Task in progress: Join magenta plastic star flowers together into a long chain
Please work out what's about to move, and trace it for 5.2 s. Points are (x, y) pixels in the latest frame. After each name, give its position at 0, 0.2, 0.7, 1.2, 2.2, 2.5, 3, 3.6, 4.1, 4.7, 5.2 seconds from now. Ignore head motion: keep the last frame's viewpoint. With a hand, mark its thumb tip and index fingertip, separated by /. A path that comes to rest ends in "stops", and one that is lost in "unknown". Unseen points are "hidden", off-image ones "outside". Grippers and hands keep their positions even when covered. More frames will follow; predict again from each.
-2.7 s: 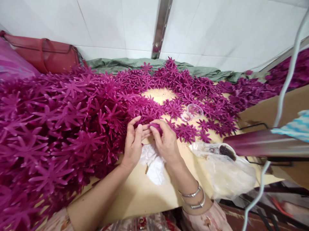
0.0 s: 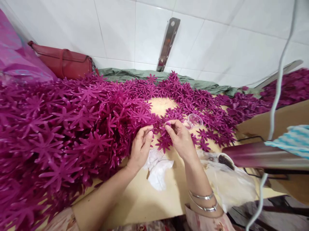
chain of magenta star flowers: (148, 121) (148, 121) (146, 123) (151, 125) (149, 124) (151, 123) (154, 126) stops
small stack of magenta star flowers: (165, 140) (159, 137) (158, 137) (160, 139) (159, 139) (160, 139) (171, 138) stops
right hand: (166, 125)/(166, 124) (156, 132)/(159, 125) (156, 137)/(152, 128) (160, 129)/(161, 146) (153, 137)/(153, 136) (154, 136)/(156, 136) (185, 114)/(185, 123) (182, 120)/(171, 120) (170, 128)/(164, 127) (174, 145)/(169, 140) (184, 142)/(178, 136)

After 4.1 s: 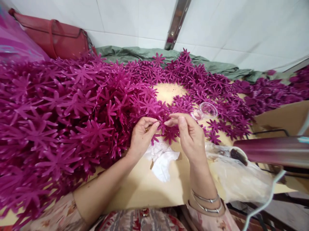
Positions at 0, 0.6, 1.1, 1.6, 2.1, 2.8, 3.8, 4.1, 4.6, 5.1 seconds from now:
left hand: (161, 123)/(156, 122) (156, 124)/(154, 122) (156, 125)/(156, 122) (162, 130)/(166, 125) (169, 136)/(174, 135) (164, 129)/(164, 122) (161, 127)/(160, 116) (159, 128)/(160, 117) (157, 134)/(164, 124) (158, 130)/(166, 122)
right hand: (180, 117)/(171, 116) (181, 137)/(176, 131) (192, 134)/(186, 127) (195, 133)/(191, 125) (199, 129)/(193, 120) (174, 128)/(174, 125) (180, 134)/(168, 127) (188, 128)/(181, 120) (178, 111)/(170, 103) (183, 110)/(178, 103)

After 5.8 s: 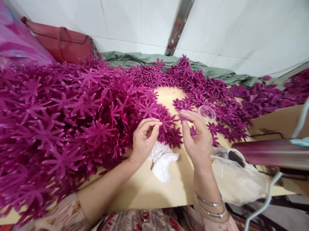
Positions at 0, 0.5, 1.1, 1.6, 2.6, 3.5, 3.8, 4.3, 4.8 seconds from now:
chain of magenta star flowers: (157, 116) (156, 114) (156, 113) (156, 113) (155, 117) (152, 117) (152, 112) (155, 109) (156, 110)
small stack of magenta star flowers: (172, 136) (172, 136) (172, 136) (172, 136) (172, 136) (172, 136) (172, 136) (172, 136) (164, 128)
left hand: (157, 126)/(162, 123) (161, 127)/(157, 116) (160, 127)/(156, 117) (161, 126)/(157, 116) (162, 127)/(156, 117) (159, 125)/(154, 117) stops
right hand: (183, 123)/(179, 114) (172, 132)/(169, 118) (170, 133)/(169, 120) (178, 130)/(183, 114) (176, 133)/(178, 118) (174, 133)/(173, 119) (170, 132)/(169, 119) (168, 131)/(169, 116) (164, 129)/(163, 118)

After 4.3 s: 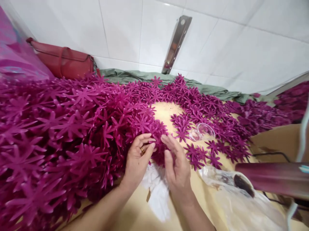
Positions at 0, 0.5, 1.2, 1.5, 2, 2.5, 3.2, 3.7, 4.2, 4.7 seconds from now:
chain of magenta star flowers: (152, 128) (153, 129) (155, 130) (156, 130) (160, 135) (159, 133) (158, 134) (144, 123) (137, 121) (144, 124)
small stack of magenta star flowers: (160, 153) (161, 152) (165, 154) (165, 154) (169, 157) (166, 158) (166, 157) (162, 152) (160, 152) (157, 141)
left hand: (155, 144)/(151, 137) (157, 144)/(151, 138) (159, 148)/(158, 141) (160, 149)/(157, 144) (163, 153)/(161, 150) (159, 149)/(156, 151) (160, 149)/(159, 148) (138, 134)/(130, 124) (135, 134)/(125, 123) (150, 138)/(152, 135)
right hand: (166, 153)/(167, 137) (162, 151)/(160, 139) (164, 151)/(164, 142) (163, 151)/(162, 141) (167, 149)/(166, 145) (161, 153)/(160, 144) (171, 149)/(167, 147) (172, 150)/(167, 158) (171, 149)/(166, 148) (155, 138)/(155, 133)

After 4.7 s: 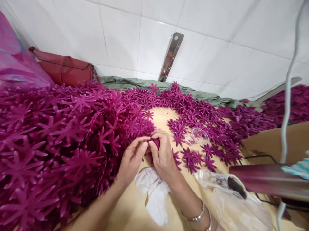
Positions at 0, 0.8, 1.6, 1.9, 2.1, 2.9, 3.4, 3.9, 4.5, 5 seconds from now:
chain of magenta star flowers: (142, 128) (144, 133) (145, 130) (146, 130) (147, 130) (146, 132) (147, 132) stops
small stack of magenta star flowers: (154, 144) (157, 149) (154, 150) (154, 152) (154, 152) (157, 157) stops
left hand: (148, 141)/(149, 138) (146, 139)/(142, 136) (147, 140)/(145, 133) (147, 142)/(146, 133) (147, 142)/(147, 145) (149, 143)/(147, 144) (154, 147)/(149, 142) (153, 145)/(149, 141) (146, 141)/(143, 142) (145, 141)/(141, 133)
right hand: (152, 141)/(152, 137) (147, 146)/(153, 137) (150, 145)/(149, 140) (150, 145)/(149, 144) (151, 145)/(150, 145) (154, 142)/(154, 137) (156, 142)/(153, 141) (155, 142)/(153, 143) (157, 140)/(157, 141) (172, 131)/(165, 136)

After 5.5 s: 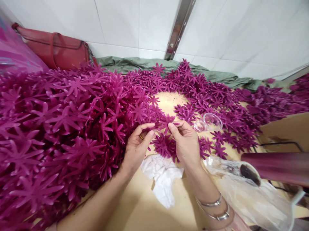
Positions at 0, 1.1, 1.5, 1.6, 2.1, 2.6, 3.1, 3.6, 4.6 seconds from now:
left hand: (155, 131)/(154, 126) (151, 128)/(154, 130) (151, 128)/(154, 133) (152, 129)/(153, 131) (157, 133)/(155, 129) (157, 132)/(156, 133) (152, 129)/(151, 128) (154, 131)/(152, 126) (147, 127)/(148, 126)
right hand: (169, 123)/(171, 126) (171, 128)/(167, 126) (154, 140)/(153, 136) (160, 134)/(161, 130) (160, 130)/(160, 131) (160, 130)/(160, 131) (158, 132)/(159, 132) (159, 131)/(165, 135) (172, 124)/(177, 118)

